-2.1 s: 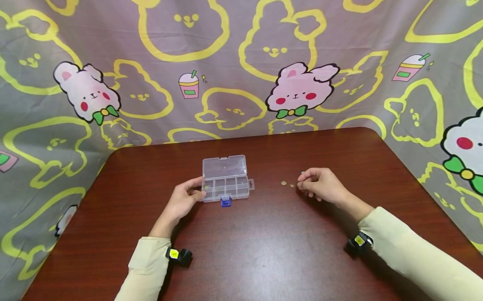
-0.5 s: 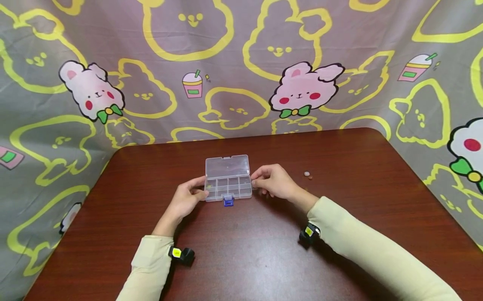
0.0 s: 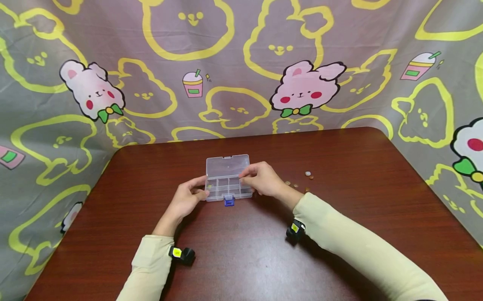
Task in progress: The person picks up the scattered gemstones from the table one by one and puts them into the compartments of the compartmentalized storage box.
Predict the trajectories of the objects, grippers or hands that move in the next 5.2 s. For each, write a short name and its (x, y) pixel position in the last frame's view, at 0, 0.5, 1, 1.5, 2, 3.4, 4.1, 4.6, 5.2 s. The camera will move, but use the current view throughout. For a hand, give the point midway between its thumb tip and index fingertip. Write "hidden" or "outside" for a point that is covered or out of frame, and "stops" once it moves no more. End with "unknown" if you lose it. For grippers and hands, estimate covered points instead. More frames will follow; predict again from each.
right hand: (240, 181) (233, 178) (232, 179) (239, 178) (258, 179) (310, 190) stops

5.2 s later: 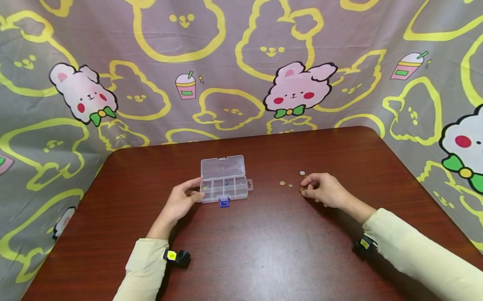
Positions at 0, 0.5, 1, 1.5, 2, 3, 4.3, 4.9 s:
amber gemstone: (302, 189) (302, 189) (302, 189) (302, 190) (303, 190) (291, 190) (264, 185) (252, 181)
right hand: (303, 191) (302, 191) (303, 192) (303, 192) (303, 193) (291, 192) (264, 188) (252, 184)

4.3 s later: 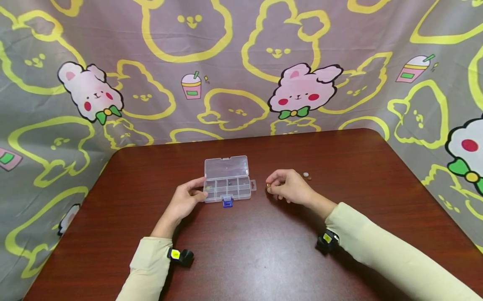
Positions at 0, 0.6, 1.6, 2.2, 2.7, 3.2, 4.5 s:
amber gemstone: (268, 186) (256, 182) (246, 178) (244, 179) stops
right hand: (268, 188) (255, 184) (244, 179) (244, 180) (249, 179) (264, 179) (293, 188)

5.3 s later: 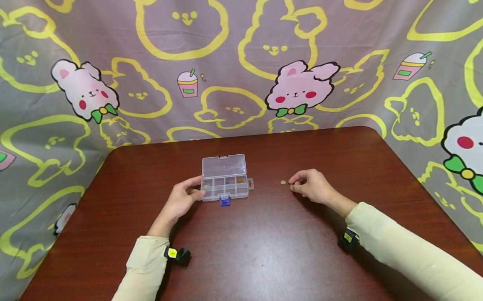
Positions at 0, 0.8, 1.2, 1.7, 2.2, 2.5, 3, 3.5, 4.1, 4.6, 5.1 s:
small pale gemstone: (291, 185) (291, 184) (291, 185) (291, 184) (291, 184) (289, 185) (283, 185) (275, 183) (259, 183) (249, 183) (241, 183)
right hand: (291, 187) (291, 188) (292, 187) (291, 187) (292, 187) (290, 188) (284, 187) (275, 186) (260, 186) (249, 185) (240, 185)

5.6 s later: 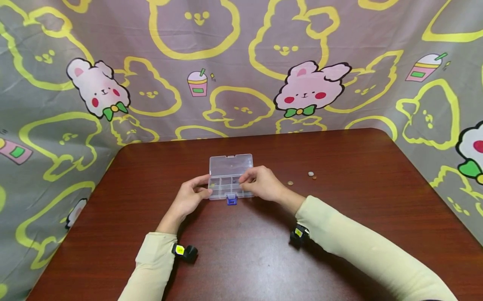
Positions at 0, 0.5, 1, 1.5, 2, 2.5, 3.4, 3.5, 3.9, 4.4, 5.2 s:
small pale gemstone: (240, 184) (229, 185) (219, 187) (212, 187) (210, 187) hidden hidden hidden hidden hidden hidden
right hand: (240, 186) (229, 188) (219, 190) (212, 188) (210, 189) (209, 189) (218, 187) (223, 187) (243, 187) (264, 190) (293, 188)

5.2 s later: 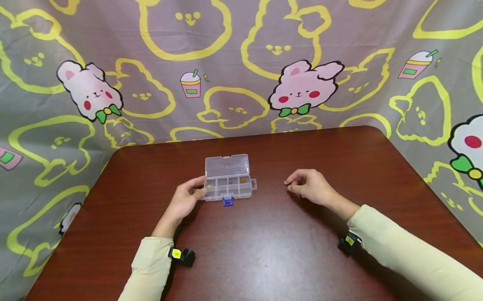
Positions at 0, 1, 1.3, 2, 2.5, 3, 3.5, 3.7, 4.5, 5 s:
pale yellow gemstone: (286, 182) (286, 181) (286, 181) (286, 181) (286, 182) (286, 182) (286, 182) (286, 182) (279, 182) (270, 183)
right hand: (289, 187) (286, 183) (286, 183) (286, 184) (286, 184) (286, 184) (286, 184) (286, 184) (279, 184) (269, 185)

